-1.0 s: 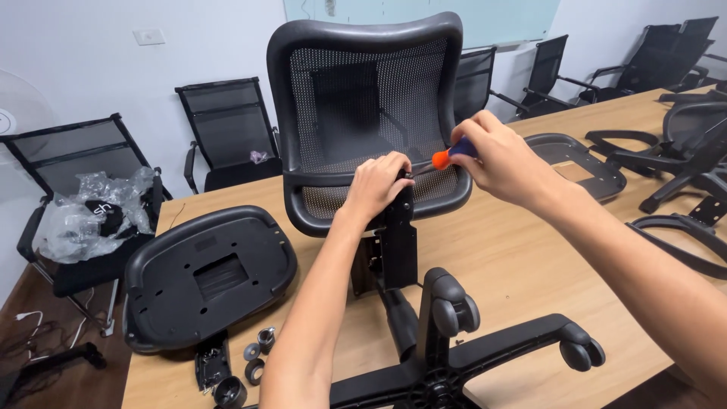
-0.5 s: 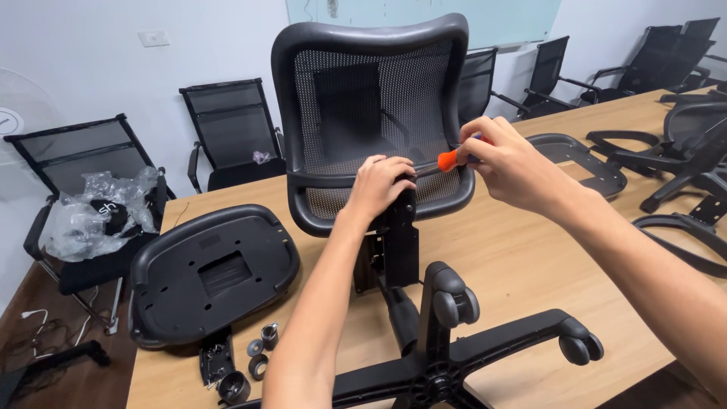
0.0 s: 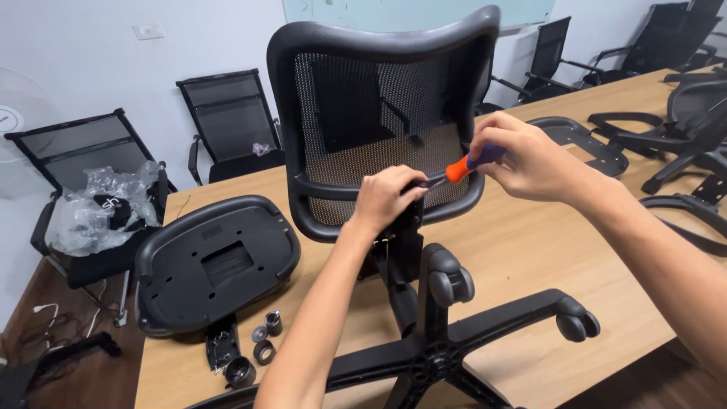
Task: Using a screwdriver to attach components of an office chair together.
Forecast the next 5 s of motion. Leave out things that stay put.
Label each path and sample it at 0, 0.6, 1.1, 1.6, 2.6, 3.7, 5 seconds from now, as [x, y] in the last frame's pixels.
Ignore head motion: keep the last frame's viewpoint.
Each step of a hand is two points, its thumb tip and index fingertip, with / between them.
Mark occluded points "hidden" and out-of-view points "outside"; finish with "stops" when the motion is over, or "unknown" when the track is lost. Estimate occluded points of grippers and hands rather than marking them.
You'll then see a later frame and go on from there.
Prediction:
orange and blue screwdriver: [462, 168] [478, 177] [518, 154] [600, 197] [531, 295] [541, 270] [628, 183]
small black screw: hidden [422, 189] [469, 166] hidden hidden hidden [536, 139]
black mesh chair backrest: [384, 128] [448, 123] stops
left hand: [425, 190]/[423, 178] [425, 194]/[425, 180] [476, 170]/[476, 156] [601, 217]/[592, 207] [488, 306]/[491, 302] [512, 267]/[514, 272] [523, 136]/[523, 134]
right hand: [482, 169]/[477, 155] [496, 176]/[499, 163] [537, 153]/[540, 140] [618, 194]/[614, 187] [543, 299]/[537, 293] [552, 277]/[543, 269] [659, 200]/[659, 173]

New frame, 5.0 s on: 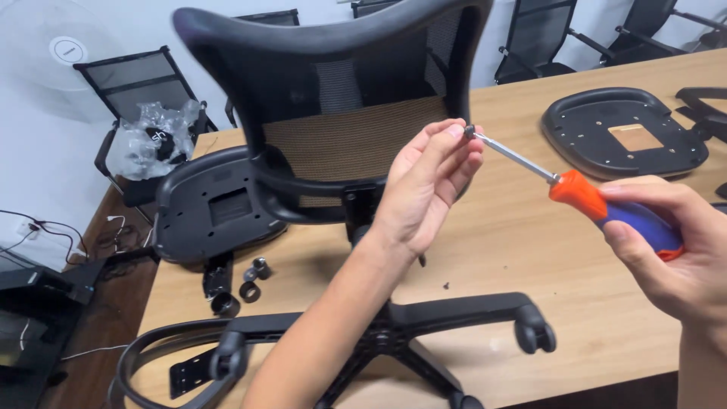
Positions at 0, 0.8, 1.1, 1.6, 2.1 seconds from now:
orange and blue screwdriver: [579, 194] [500, 194] [485, 197] [475, 202] [469, 204]
small black screw: [469, 132] [401, 149] [397, 146] [390, 147] [397, 143]
left hand: [452, 128]/[459, 124] [389, 142]/[399, 141] [392, 143]/[406, 139] [390, 155]/[402, 147] [393, 150]/[406, 138]
right hand: [609, 221]/[618, 188] [525, 230]/[527, 199] [500, 230]/[508, 194] [488, 234]/[495, 199] [479, 236]/[480, 207]

